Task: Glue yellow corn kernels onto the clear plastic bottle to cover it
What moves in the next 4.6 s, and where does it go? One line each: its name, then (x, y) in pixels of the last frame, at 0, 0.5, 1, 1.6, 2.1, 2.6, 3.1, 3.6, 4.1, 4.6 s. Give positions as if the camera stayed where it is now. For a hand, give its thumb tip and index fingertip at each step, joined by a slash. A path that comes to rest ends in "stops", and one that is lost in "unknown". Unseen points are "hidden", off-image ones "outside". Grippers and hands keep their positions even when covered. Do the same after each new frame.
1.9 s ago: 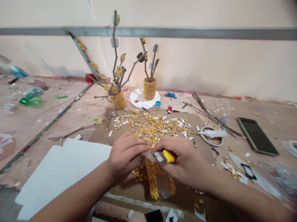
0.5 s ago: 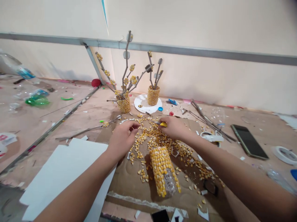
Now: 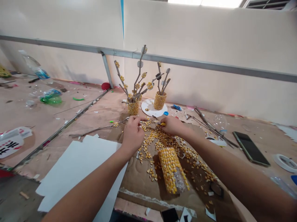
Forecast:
yellow utility knife: (162, 124) (162, 125) (168, 118) (189, 144) (188, 154) (182, 157) (183, 160) (188, 154) (197, 170) (203, 156)
yellow corn kernel: hidden hidden hidden hidden (171, 147) (173, 150) (175, 154) (177, 158) (178, 158) hidden
left hand: (141, 126)/(147, 122) (143, 122)/(145, 121) (154, 129)/(155, 128) (171, 145)/(172, 144) (173, 145)/(168, 144) (178, 151)/(172, 149) (178, 154)/(173, 151) (180, 158)/(172, 158) (182, 160)/(175, 158) (181, 156)/(175, 155)
right hand: (160, 128)/(160, 123) (161, 129)/(160, 125) (165, 124)/(165, 126) (176, 143)/(173, 146) (180, 153)/(185, 159) (175, 159)/(181, 161) (177, 161)/(181, 163) (183, 153)/(187, 159) (183, 165)/(180, 163) (190, 149)/(191, 153)

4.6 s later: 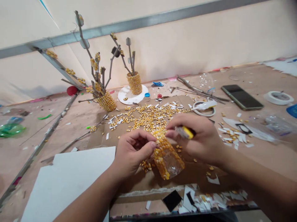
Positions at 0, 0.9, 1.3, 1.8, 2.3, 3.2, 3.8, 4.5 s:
yellow utility knife: (185, 132) (179, 151) (177, 148) (175, 141) (175, 136) (159, 115) (157, 110) (155, 112)
left hand: (159, 143)/(155, 143) (153, 145)/(154, 131) (155, 143)/(155, 131) (152, 143)/(154, 130) (156, 142)/(156, 129) (133, 124)/(133, 121) (142, 124)/(143, 123) (145, 123)/(144, 127)
right hand: (169, 129)/(172, 134) (188, 151)/(171, 153) (185, 150)/(177, 153) (170, 146)/(172, 147) (166, 146)/(172, 141) (160, 123)/(163, 123) (153, 118)/(159, 122) (143, 120)/(150, 124)

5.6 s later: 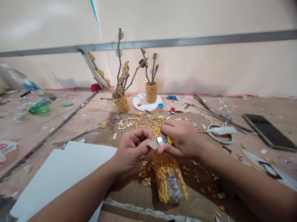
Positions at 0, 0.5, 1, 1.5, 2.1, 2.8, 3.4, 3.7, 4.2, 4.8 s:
yellow utility knife: (165, 139) (172, 126) (170, 135) (182, 156) (178, 163) (179, 138) (179, 129) (177, 133) (177, 132) (177, 124)
clear plastic bottle partly covered with corn kernels: (168, 175) (168, 175) (168, 175) (172, 169) (173, 169) (174, 169) (173, 171) stops
left hand: (156, 141)/(151, 143) (153, 138)/(151, 140) (161, 139)/(156, 140) (163, 165)/(165, 140) (166, 172)/(168, 137) (167, 169)/(170, 137) (160, 144)/(160, 140) (156, 133)/(153, 133) (155, 135)/(152, 134) (157, 135)/(157, 135)
right hand: (155, 151)/(168, 140) (160, 129)/(166, 131) (162, 139)/(162, 143) (185, 166)/(189, 169) (184, 167)/(186, 171) (178, 144)/(180, 145) (186, 133)/(186, 135) (185, 138)/(185, 140) (186, 137)/(182, 138) (170, 131)/(171, 134)

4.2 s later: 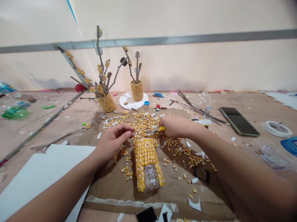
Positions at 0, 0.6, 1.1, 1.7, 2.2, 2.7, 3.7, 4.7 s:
yellow utility knife: (160, 129) (155, 121) (150, 129) (148, 133) (144, 137) (144, 139) (159, 116) (157, 152)
left hand: (135, 132)/(134, 132) (136, 132)/(137, 132) (136, 132)/(137, 135) (134, 133)/(133, 138) (134, 137)/(133, 139) (136, 142)/(131, 144) (136, 137)/(135, 142) (140, 146)/(141, 138)
right hand: (168, 133)/(164, 134) (148, 128)/(149, 130) (137, 133)/(139, 139) (134, 141)/(148, 135) (131, 145)/(145, 137) (130, 150)/(145, 139) (147, 125)/(154, 124) (160, 160)/(166, 162)

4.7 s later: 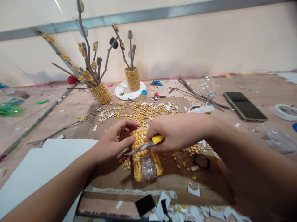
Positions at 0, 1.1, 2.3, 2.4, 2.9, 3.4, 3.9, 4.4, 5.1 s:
yellow utility knife: (153, 142) (150, 140) (153, 111) (150, 115) (149, 119) (142, 120) (139, 124) (137, 127) (136, 129)
left hand: (136, 137)/(137, 128) (137, 137)/(138, 130) (129, 124)/(127, 127) (126, 119)/(123, 125) (123, 118)/(123, 119) (131, 127)/(132, 126) (129, 129)/(130, 130) (124, 126)/(124, 128) (122, 128)/(123, 131)
right hand: (155, 150)/(162, 152) (156, 148)/(158, 147) (156, 114)/(153, 114) (153, 118)/(150, 119) (152, 122)/(152, 122) (139, 125)/(139, 126) (140, 126)/(136, 126) (122, 134)/(139, 125) (120, 138)/(139, 128)

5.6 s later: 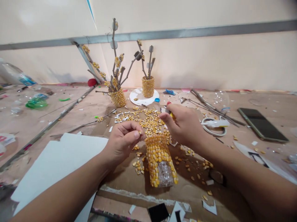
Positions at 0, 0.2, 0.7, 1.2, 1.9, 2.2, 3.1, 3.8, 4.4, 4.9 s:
yellow utility knife: (169, 113) (162, 126) (165, 143) (168, 161) (165, 149) (165, 150) (175, 122) (173, 116) (166, 123) (164, 125)
left hand: (145, 133)/(140, 138) (146, 132)/(143, 135) (151, 135)/(151, 137) (156, 164)/(159, 134) (155, 175)/(162, 134) (155, 174)/(163, 135) (157, 171)/(160, 133) (137, 120)/(134, 128) (137, 116)/(136, 130) (139, 121)/(136, 128)
right hand: (156, 114)/(168, 123) (153, 128)/(157, 127) (166, 138)/(155, 139) (184, 162)/(175, 168) (165, 159)/(164, 158) (164, 162)/(160, 157) (166, 129)/(172, 134) (174, 121)/(173, 124) (170, 126)/(168, 128) (169, 129)/(167, 129)

